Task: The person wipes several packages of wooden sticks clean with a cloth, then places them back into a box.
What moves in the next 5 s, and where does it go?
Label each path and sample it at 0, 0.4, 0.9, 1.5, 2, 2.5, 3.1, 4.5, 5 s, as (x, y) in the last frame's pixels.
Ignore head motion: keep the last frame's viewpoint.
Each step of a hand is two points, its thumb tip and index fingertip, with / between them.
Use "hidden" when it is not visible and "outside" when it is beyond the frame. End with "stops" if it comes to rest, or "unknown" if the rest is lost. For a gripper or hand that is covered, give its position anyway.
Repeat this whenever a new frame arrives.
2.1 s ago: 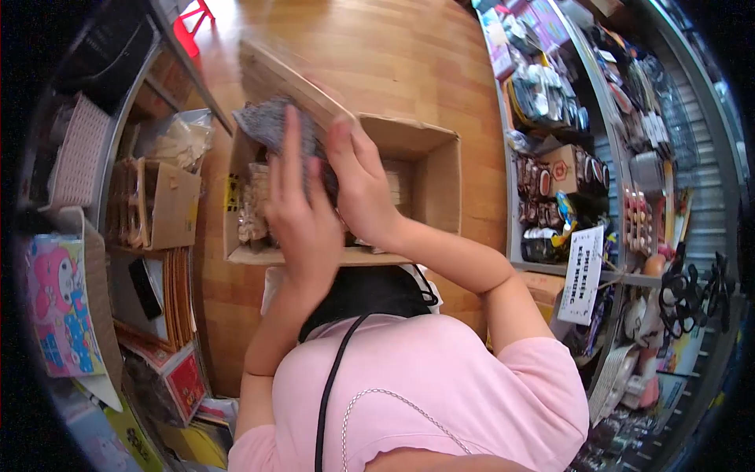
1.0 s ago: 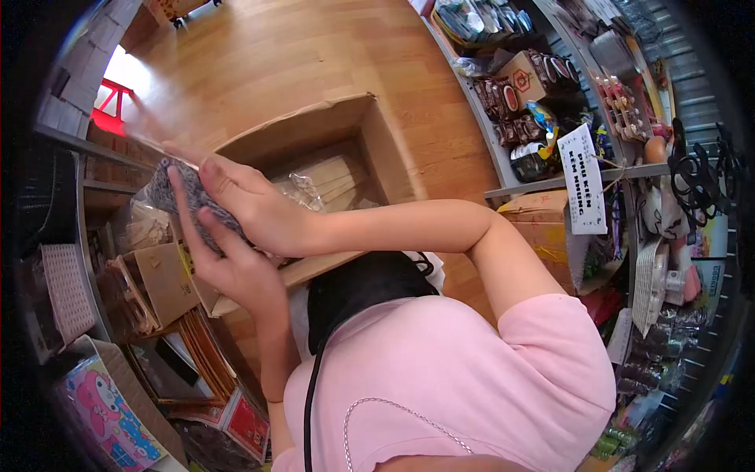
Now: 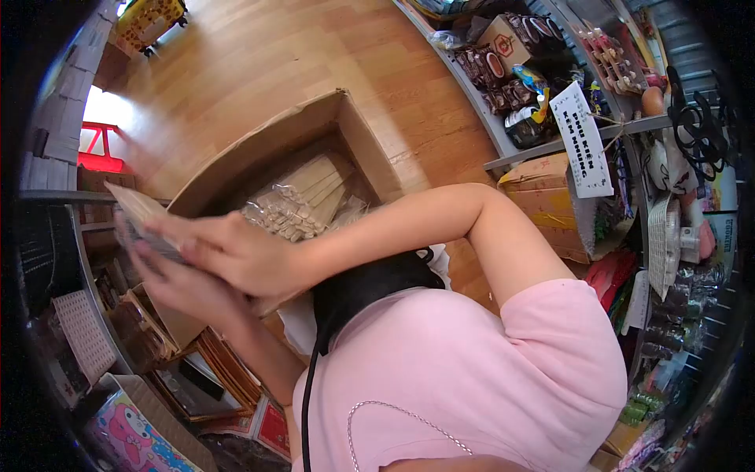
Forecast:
grey cleaning cloth: (144, 238) (109, 250) (113, 253) (117, 280) (112, 268) (177, 280) (171, 282) (127, 312) (136, 234)
plastic pack of wooden sticks: (153, 215) (144, 251) (144, 253) (149, 275) (147, 285) (136, 231) (144, 219) (168, 259) (125, 256)
left hand: (135, 241)/(128, 213) (100, 261)/(106, 239) (107, 266)/(102, 242) (117, 301)/(120, 273) (142, 306)/(119, 300) (170, 293)/(151, 271) (189, 268)/(149, 247) (127, 303)/(116, 289) (181, 235)/(148, 203)
right hand: (182, 248)/(157, 222) (188, 289)/(153, 261) (195, 290)/(163, 264) (200, 312)/(162, 292) (203, 313)/(171, 310) (183, 264)/(144, 228) (167, 253)/(142, 192) (167, 222)/(173, 226) (168, 208)/(158, 206)

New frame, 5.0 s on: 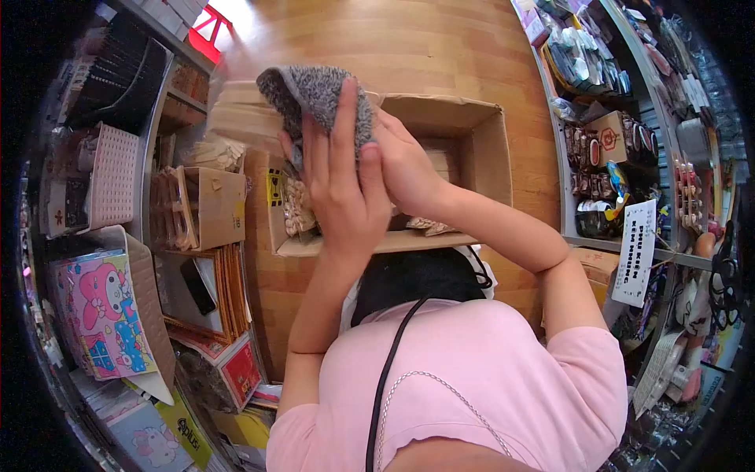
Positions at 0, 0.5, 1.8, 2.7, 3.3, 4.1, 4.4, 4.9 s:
grey cleaning cloth: (313, 104) (316, 115) (255, 102) (281, 139) (256, 132) (216, 138) (252, 154) (243, 133)
plastic pack of wooden sticks: (262, 118) (309, 88) (318, 127) (284, 110) (281, 122) (268, 163) (270, 129) (276, 130)
left hand: (370, 137)/(347, 87) (353, 149)/(330, 105) (266, 106)/(252, 69) (320, 156)/(295, 114) (270, 145)/(249, 108) (195, 135)/(192, 109) (302, 177)/(277, 145) (267, 154)/(238, 119)
right hand: (358, 106)/(327, 99) (353, 131)/(327, 108) (334, 164)/(315, 114) (332, 161)/(307, 108) (327, 175)/(295, 122) (323, 211)/(287, 162) (317, 178)/(284, 128) (330, 180)/(292, 133)

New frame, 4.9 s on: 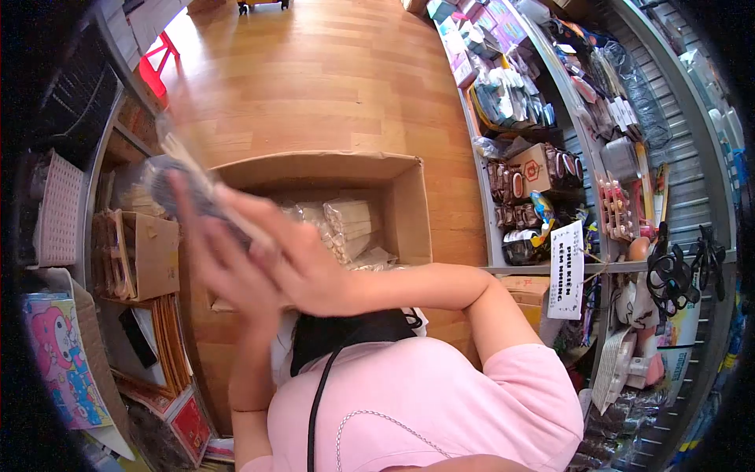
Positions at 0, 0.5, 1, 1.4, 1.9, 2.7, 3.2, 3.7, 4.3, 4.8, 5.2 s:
grey cleaning cloth: (183, 192) (199, 192) (200, 194) (165, 195) (124, 215) (164, 221) (169, 186) (167, 185) (152, 185) (137, 186) (127, 186)
plastic pack of wooden sticks: (212, 191) (212, 183) (211, 200) (215, 212) (191, 233) (130, 187) (134, 174) (132, 182) (142, 161) (129, 183) (148, 177)
left hand: (205, 216)/(179, 177) (202, 208)/(186, 170) (195, 199)/(185, 166) (189, 204)/(157, 162) (108, 197)/(116, 179) (144, 199)/(153, 199) (143, 188)/(153, 172) (146, 184)/(154, 167) (145, 163)/(149, 167) (120, 158)/(111, 159) (144, 167)/(135, 169)
right hand: (260, 240)/(226, 195) (258, 244)/(232, 189) (250, 255)/(228, 200) (252, 234)/(228, 195) (255, 216)/(228, 189) (244, 208)/(234, 204) (258, 198)/(249, 208) (262, 196)/(253, 207) (260, 201)/(251, 211) (262, 202)/(251, 212) (268, 190)/(258, 202)

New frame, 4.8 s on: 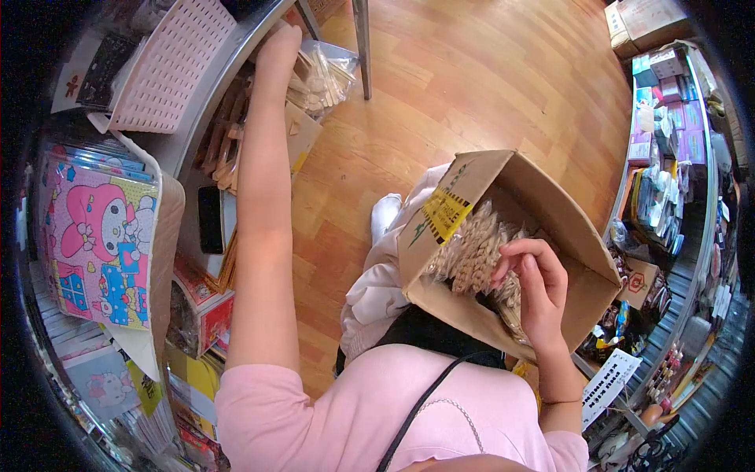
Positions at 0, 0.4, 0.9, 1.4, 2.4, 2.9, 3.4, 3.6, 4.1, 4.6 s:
grey cleaning cloth: (298, 66) (281, 59) (283, 59) (284, 59) (304, 238) (309, 262) (297, 266) (299, 271) (315, 280) (337, 270)
plastic pack of wooden sticks: (302, 65) (322, 66) (327, 64) (316, 86) stops
plastic pack of wooden sticks: hidden hidden hidden hidden (466, 278) (469, 281) (486, 299) (574, 300) (562, 224) (509, 233)
left hand: (293, 26)/(277, 22) (315, 49)/(300, 46) (328, 64)/(314, 51) (324, 39)/(321, 40) (305, 214)/(304, 195) (309, 239)/(311, 218) (290, 245)/(293, 224) (289, 246)/(292, 225) (315, 255)/(316, 235) (304, 261)/(306, 208)
right hand: (526, 257)/(501, 250) (535, 246)/(510, 242) (539, 239)/(514, 235) (592, 255)/(569, 238) (482, 264)/(490, 234) (489, 282)/(499, 267) (521, 286)/(518, 271) (611, 302)/(620, 272) (620, 253)/(600, 227) (548, 278)/(542, 218)

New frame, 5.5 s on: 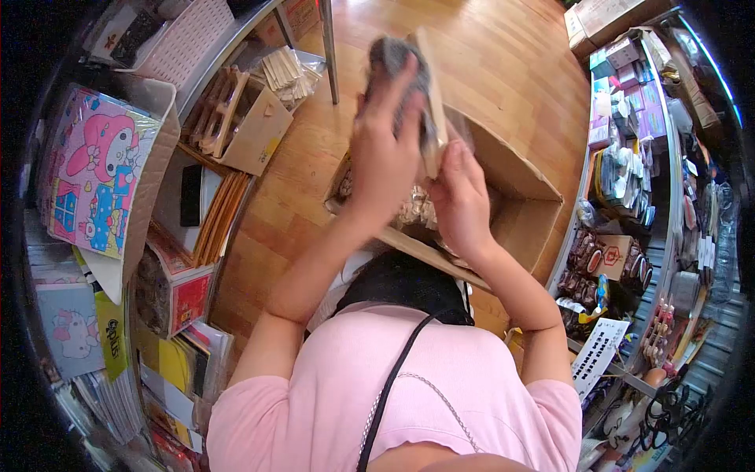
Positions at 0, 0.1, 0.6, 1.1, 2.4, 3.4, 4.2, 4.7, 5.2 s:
grey cleaning cloth: (395, 80) (427, 113) (412, 95) (396, 86) (424, 80) (406, 57) (408, 79) (391, 33) (430, 36)
plastic pack of wooden sticks: (432, 106) (412, 78) (438, 109) (403, 143) (449, 109) (443, 89) (439, 100) (415, 133) (371, 113)
left hand: (421, 98)/(415, 65) (456, 150)/(457, 107) (432, 110)/(423, 75) (400, 65)/(396, 42) (439, 91)/(434, 49) (426, 65)/(414, 9) (412, 69)/(406, 34) (413, 23)/outside (450, 95)/(474, 22)
right hand: (455, 141)/(429, 117) (471, 133)/(452, 108) (463, 143)/(439, 116) (440, 160)/(418, 131) (480, 159)/(457, 120) (486, 178)/(456, 125) (491, 167)/(452, 116) (479, 184)/(444, 133) (476, 161)/(433, 139)

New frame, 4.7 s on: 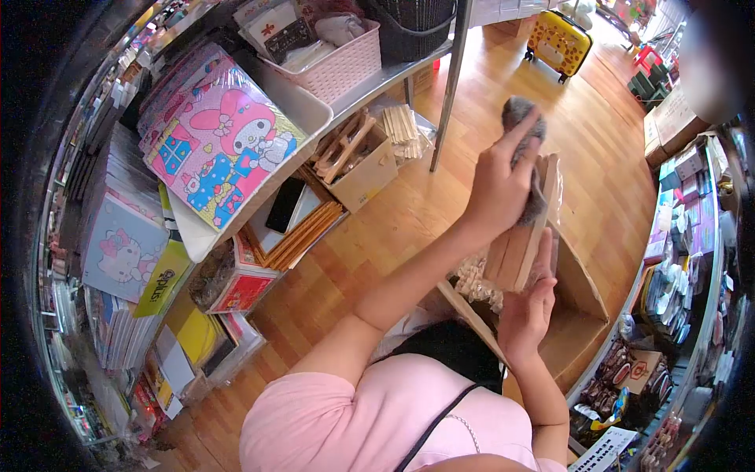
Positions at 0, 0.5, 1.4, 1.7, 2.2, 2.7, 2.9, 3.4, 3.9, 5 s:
grey cleaning cloth: (526, 147) (553, 161) (531, 151) (459, 148) (544, 172) (478, 152) (535, 191) (565, 226) (588, 227) (594, 233)
plastic pack of wooden sticks: (525, 230) (493, 203) (514, 237) (531, 211) (524, 248) (487, 271) (475, 273) (503, 256) (528, 249) (515, 240)
left hand: (544, 147)/(540, 119) (554, 208)/(583, 159) (534, 142)/(540, 126) (447, 121)/(455, 107) (563, 197)/(576, 166) (463, 109)/(486, 112) (534, 150)/(558, 149) (508, 163)/(529, 174) (520, 281)/(574, 255) (542, 268)/(541, 236)
right hand: (558, 278)/(540, 233) (556, 260)/(528, 235) (561, 261)/(534, 224) (590, 256)/(564, 219) (567, 264)/(541, 227) (562, 251)/(538, 223) (553, 243)/(526, 225) (568, 244)/(548, 233) (589, 242)/(574, 228) (584, 233)/(583, 221)

